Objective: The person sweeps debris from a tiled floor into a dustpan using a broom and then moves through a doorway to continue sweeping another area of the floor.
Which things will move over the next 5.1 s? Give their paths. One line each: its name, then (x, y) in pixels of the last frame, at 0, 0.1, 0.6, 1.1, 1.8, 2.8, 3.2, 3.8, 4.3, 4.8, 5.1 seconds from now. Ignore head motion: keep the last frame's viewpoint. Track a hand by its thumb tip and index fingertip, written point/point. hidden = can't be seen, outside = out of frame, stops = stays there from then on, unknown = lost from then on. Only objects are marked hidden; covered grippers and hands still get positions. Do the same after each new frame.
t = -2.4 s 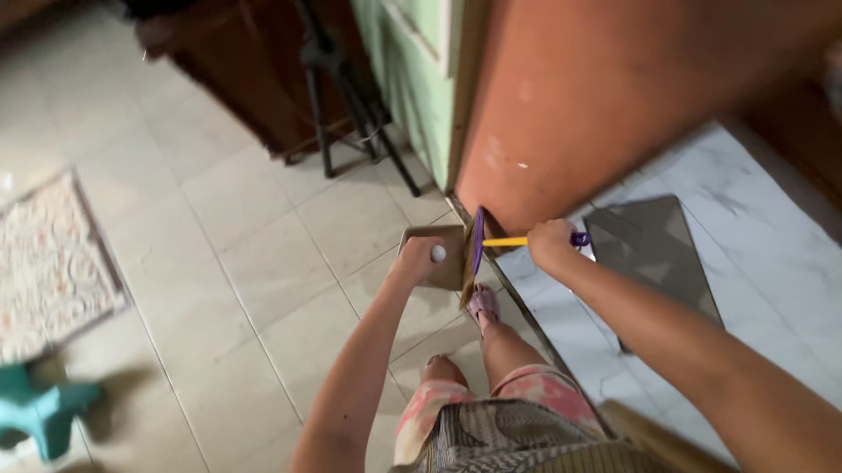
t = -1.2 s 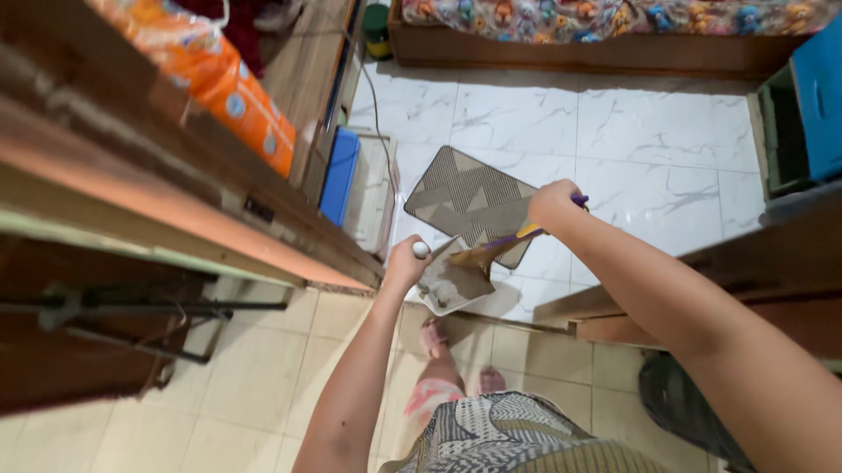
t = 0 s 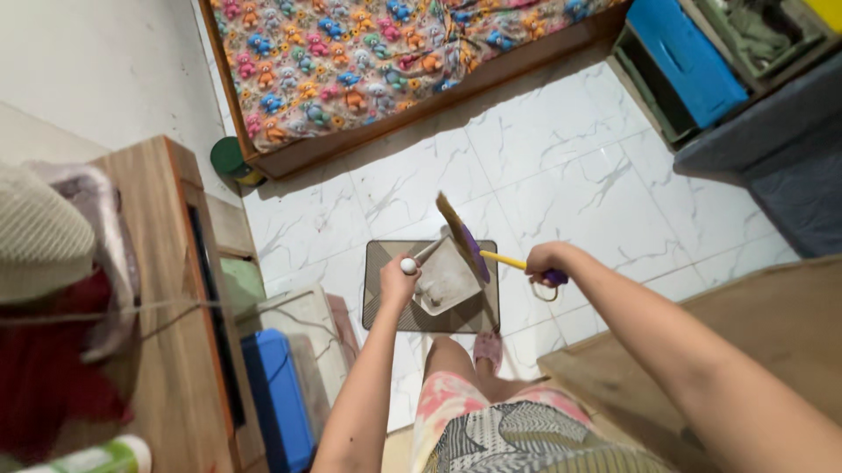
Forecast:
broom with yellow handle: (483, 255) (482, 240) (511, 164) (543, 91) (593, 13) (542, 47) (557, 42) (556, 43) (500, 86) (558, 54) (489, 93)
long-handled beige dustpan: (442, 275) (440, 254) (441, 174) (466, 110) (475, 55) (475, 35) (461, 46) (455, 55) (451, 58) (433, 59) (427, 68)
left hand: (418, 270)/(413, 264) (419, 251)/(414, 246) (436, 150)/(421, 156) (454, 89)/(442, 93) (459, 52)/(450, 54) (459, 38)/(451, 40) (438, 56)/(430, 57) (443, 66)/(439, 61) (440, 71)/(436, 64) (405, 78)/(404, 72) (411, 87)/(408, 80)
right hand: (528, 273)/(536, 280) (525, 265)/(534, 272) (545, 198)/(545, 204) (573, 126)/(574, 130) (616, 60)/(617, 65) (592, 72)/(590, 75) (563, 70)/(566, 76) (598, 76)/(598, 78) (521, 110)/(523, 107) (578, 82)/(574, 83) (507, 117)/(511, 116)

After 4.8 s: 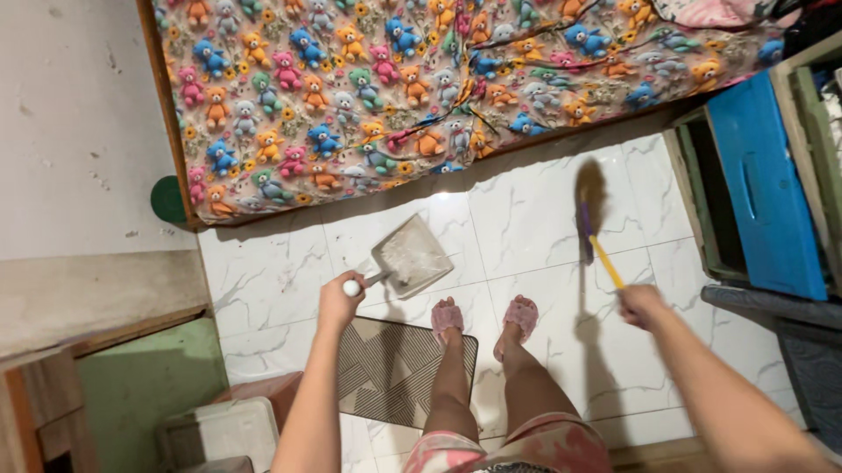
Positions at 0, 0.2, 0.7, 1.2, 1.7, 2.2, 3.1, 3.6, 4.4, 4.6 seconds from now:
broom with yellow handle: (592, 238) (489, 260) (639, 262) (647, 233) (639, 167) (647, 174) (452, 215) (376, 218) (309, 240) (277, 237)
long-handled beige dustpan: (409, 259) (400, 264) (413, 263) (433, 240) (438, 224) (432, 226) (380, 260) (322, 310) (313, 334) (322, 338)
left hand: (364, 292)/(364, 284) (372, 297)/(370, 285) (367, 299)/(365, 291) (379, 277)/(376, 273) (401, 253)/(395, 247) (411, 238)/(405, 231) (362, 286)/(354, 281) (326, 342)/(319, 341) (335, 348)/(332, 351) (340, 345)/(335, 350)
right hand: (607, 295)/(603, 293) (504, 309)/(510, 306) (664, 326)/(664, 337) (670, 268)/(676, 278) (654, 183)/(652, 189) (698, 212)/(695, 216) (511, 242)/(515, 243) (427, 236)/(433, 239) (356, 201)/(364, 200) (325, 226)/(332, 223)

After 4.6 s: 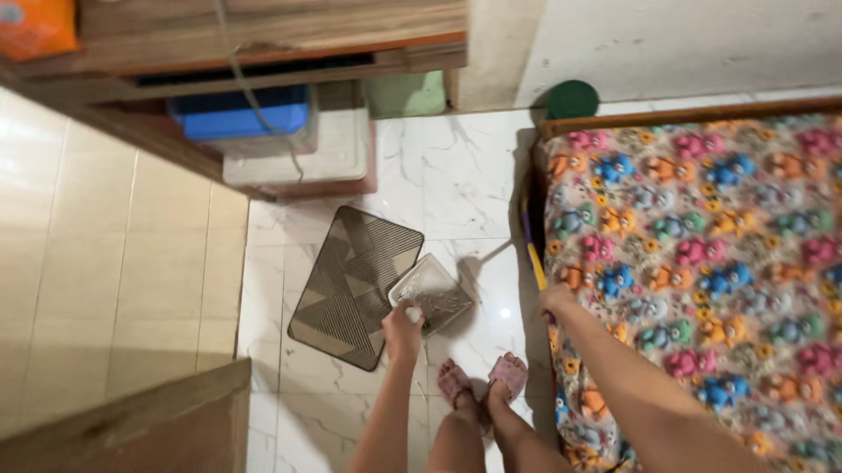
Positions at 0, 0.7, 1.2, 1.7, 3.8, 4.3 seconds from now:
broom with yellow handle: (531, 247) (505, 119) (498, 176) (448, 134) (492, 279) (464, 347)
long-handled beige dustpan: (429, 297) (434, 270) (444, 246) (439, 250) (409, 427) (401, 472)
left hand: (419, 315)/(415, 307) (433, 306)/(424, 294) (442, 286)/(436, 283) (452, 292)/(447, 287) outside outside
right hand: (535, 299)/(537, 307) (543, 168)/(551, 179) (572, 189)/(573, 188) (497, 156)/(496, 151) (540, 322)/(547, 325) (561, 373)/(562, 363)

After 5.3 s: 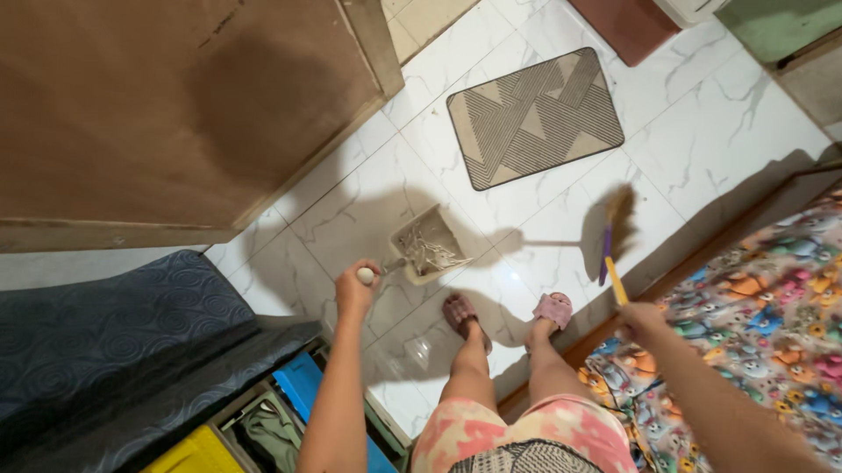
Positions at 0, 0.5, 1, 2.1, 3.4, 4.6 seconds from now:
broom with yellow handle: (609, 256) (476, 249) (501, 241) (393, 287) (285, 219) (245, 216)
long-handled beige dustpan: (425, 247) (396, 246) (391, 243) (297, 230) (333, 248) (265, 218)
left hand: (376, 279)/(377, 271) (385, 270)/(386, 263) (386, 271)/(387, 261) (271, 292)/(263, 292) (302, 333)/(297, 326) (285, 254)/(281, 248)
right hand: (599, 304)/(597, 306) (546, 321)/(548, 312) (518, 306)/(525, 304) (435, 286)/(446, 288) (348, 234)/(351, 234) (297, 194)/(297, 199)

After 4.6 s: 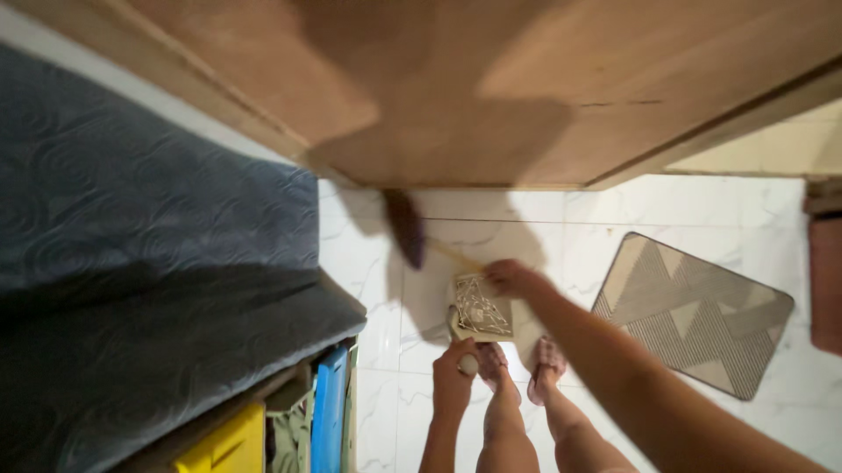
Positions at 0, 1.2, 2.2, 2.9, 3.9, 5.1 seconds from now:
broom with yellow handle: (426, 242) (770, 240) outside outside outside outside
long-handled beige dustpan: (480, 310) (707, 246) (801, 213) outside outside outside
left hand: (475, 361)/(478, 356) (635, 255)/(640, 243) (716, 194)/(729, 189) (763, 207)/(777, 203) outside outside
right hand: (485, 264)/(483, 269) (817, 301)/(812, 310) outside outside outside outside

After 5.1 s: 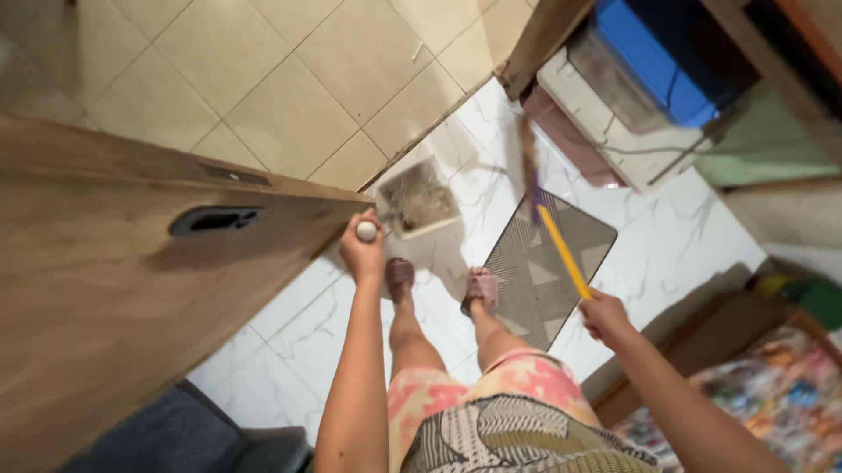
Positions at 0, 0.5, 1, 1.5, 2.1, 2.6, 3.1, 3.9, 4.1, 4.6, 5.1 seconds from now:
broom with yellow handle: (539, 206) (485, 230) (501, 303) (386, 155) (541, 198) (470, 85) (474, 66) outside (317, 72) (349, 11) (360, 0)
long-handled beige dustpan: (414, 201) (389, 97) (354, 55) (344, 45) (349, 15) outside outside outside outside outside outside
left hand: (376, 224)/(371, 219) (345, 124)/(340, 117) (323, 86)/(315, 79) (315, 78)/(308, 72) (311, 58)/(300, 49) (293, 20)/(284, 12) outside outside outside outside outside
right hand: (581, 300)/(576, 292) (477, 259)/(477, 261) (493, 342)/(497, 349) (410, 215)/(412, 217) (541, 202)/(537, 210) (544, 164)/(552, 171) (471, 79)/(474, 74) (427, 47)/(430, 49) (390, 96)/(394, 101) outside outside

